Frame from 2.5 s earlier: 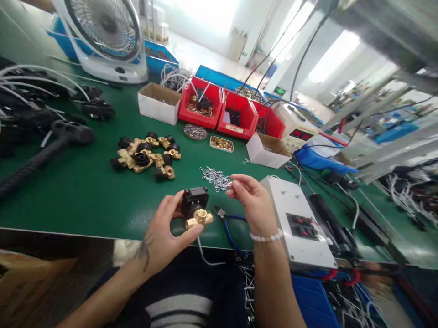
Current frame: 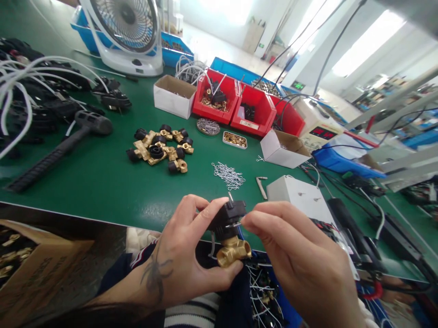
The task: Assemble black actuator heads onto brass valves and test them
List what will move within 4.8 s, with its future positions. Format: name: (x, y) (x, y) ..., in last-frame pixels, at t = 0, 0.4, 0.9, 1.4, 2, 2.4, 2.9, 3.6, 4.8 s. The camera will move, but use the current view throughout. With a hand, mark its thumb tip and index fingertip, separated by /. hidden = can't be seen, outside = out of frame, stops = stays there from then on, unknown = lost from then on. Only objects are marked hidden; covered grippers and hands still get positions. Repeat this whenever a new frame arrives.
brass valve with black actuator head: (230, 233) (231, 236) (219, 220) (214, 216) (214, 218) (214, 218) (215, 220) stops
blue-handled pliers: (244, 225) (244, 225) (244, 225) (277, 215) (370, 226) (330, 223) (249, 225) (235, 234) (287, 221)
small metal retaining clip: (234, 224) (231, 230) (219, 216) (214, 211) (215, 212) (214, 213) (215, 217) (218, 223) (215, 216)
left hand: (227, 252)/(229, 200) (228, 253)/(230, 199) (219, 239)/(218, 197) (215, 232)/(214, 194) (216, 234)/(217, 195) (215, 236)/(216, 195) (216, 238)/(219, 196) (219, 242)/(224, 201) (214, 239)/(221, 196)
right hand: (255, 224)/(241, 228) (250, 223)/(237, 231) (238, 230)/(252, 195) (273, 228)/(271, 219) (294, 212)/(299, 206) (276, 214)/(278, 208) (256, 223)/(250, 218) (235, 222)/(229, 219) (273, 218)/(271, 215)

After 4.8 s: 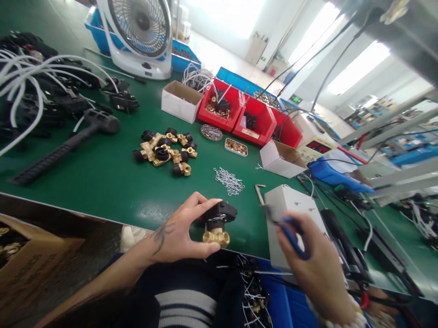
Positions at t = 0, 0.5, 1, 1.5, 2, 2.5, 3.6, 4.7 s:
brass valve with black actuator head: (218, 224) (217, 223) (216, 224) (220, 230) (216, 219) (215, 206) (210, 204) (218, 219)
blue-handled pliers: (285, 227) (368, 242) (251, 228) (237, 234) stops
black rubber mallet: (81, 137) (81, 137) (81, 137) (81, 137) (81, 137) (81, 137) (272, 212) (286, 202)
left hand: (215, 242)/(223, 200) (216, 243)/(223, 200) (216, 245)/(222, 201) (214, 247)/(222, 203) (217, 237)/(217, 195) (114, 153)/(92, 139) (209, 217)/(204, 185) (212, 234)/(216, 197)
right hand: (272, 223)/(270, 221) (291, 219)/(297, 219) (248, 228)/(245, 227) (241, 228)/(238, 219) (229, 219)/(227, 209) (226, 217)/(223, 214) (223, 220)/(207, 219) (289, 229)/(263, 232)

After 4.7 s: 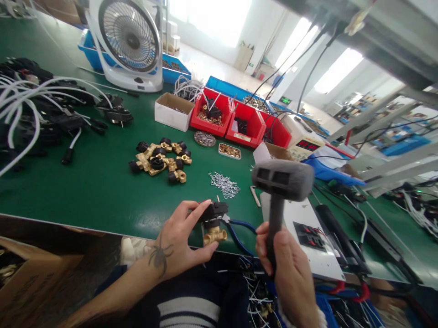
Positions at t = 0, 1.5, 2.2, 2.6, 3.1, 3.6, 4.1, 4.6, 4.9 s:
black rubber mallet: (279, 202) (243, 226) (240, 229) (239, 230) (328, 223) (242, 236) (302, 238) (242, 240) (265, 235)
right hand: (279, 228)/(258, 232) (268, 248)/(279, 274) (262, 251)/(276, 277) (260, 255)/(276, 278) (308, 245)/(299, 274) (265, 258)/(276, 285) (290, 255)/(294, 289) (259, 257)/(274, 284) (272, 257)/(283, 288)

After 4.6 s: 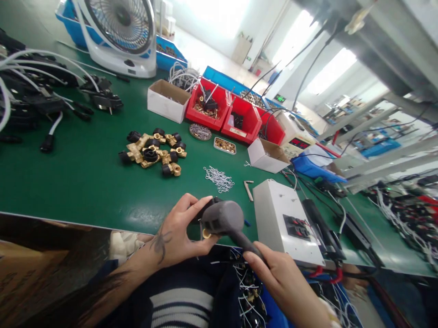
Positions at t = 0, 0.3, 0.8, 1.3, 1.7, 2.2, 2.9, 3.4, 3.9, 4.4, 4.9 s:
brass valve with black actuator head: (207, 223) (210, 221) (217, 227) (216, 227) (217, 225) (217, 223) (217, 222) (213, 221) (217, 221) (212, 219) (216, 220)
black rubber mallet: (235, 233) (259, 228) (230, 199) (226, 192) (233, 190) (297, 228) (309, 228) (243, 231) (284, 225) (241, 232) (273, 225)
left hand: (211, 233)/(213, 199) (211, 233)/(212, 199) (214, 240)/(210, 226) (214, 240)/(212, 226) (214, 238)/(209, 223) (215, 236)/(209, 224) (215, 237)/(208, 224) (215, 234)/(207, 224) (214, 235)/(207, 224) (215, 234)/(207, 224) (215, 234)/(206, 220)
right hand: (252, 249)/(264, 274) (264, 249)/(272, 276) (220, 226)/(220, 222) (219, 222)/(221, 211) (228, 220)/(231, 208) (289, 246)/(279, 260) (289, 243)/(280, 260) (259, 250)/(268, 270) (270, 241)/(270, 260) (253, 248)/(263, 267) (260, 241)/(266, 261)

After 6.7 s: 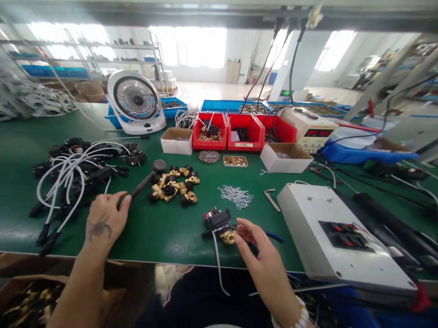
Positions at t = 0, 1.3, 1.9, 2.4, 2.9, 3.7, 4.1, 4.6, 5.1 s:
brass valve with black actuator head: (221, 227) (244, 253) (242, 251) (243, 250) (246, 259) (248, 262) (245, 263) (249, 259) (249, 264)
left hand: (135, 195)/(133, 199) (243, 266)/(240, 249) (247, 270)/(237, 252) (230, 224)/(242, 225) (230, 230)/(244, 231) (267, 285)/(242, 237) (249, 258)/(242, 233) (232, 236)/(247, 230) (228, 237)/(245, 227)
right hand: (236, 234)/(235, 221) (246, 247)/(247, 226) (249, 243)/(246, 222) (279, 215)/(275, 197) (300, 196)/(304, 197) (301, 189)/(308, 199) stops

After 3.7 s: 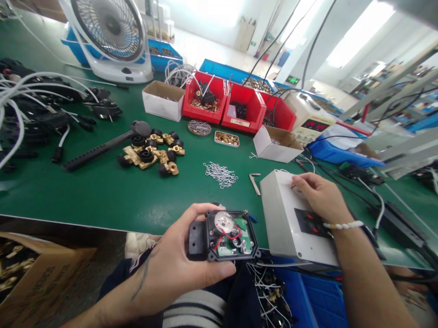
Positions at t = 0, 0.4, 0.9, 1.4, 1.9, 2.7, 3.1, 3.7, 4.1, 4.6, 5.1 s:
brass valve with black actuator head: (224, 239) (221, 240) (226, 237) (226, 243) (228, 252) (208, 237) (204, 235) (199, 236) (181, 246) (184, 254) (182, 248)
left hand: (241, 263)/(223, 213) (228, 236)/(222, 210) (212, 212)/(229, 207) (207, 213)/(228, 204) (205, 214)/(228, 207) (195, 202)/(221, 222) (203, 204)/(221, 224) (186, 195)/(219, 226) (189, 192)/(219, 218) (207, 207)/(247, 217) (205, 207)/(239, 217)

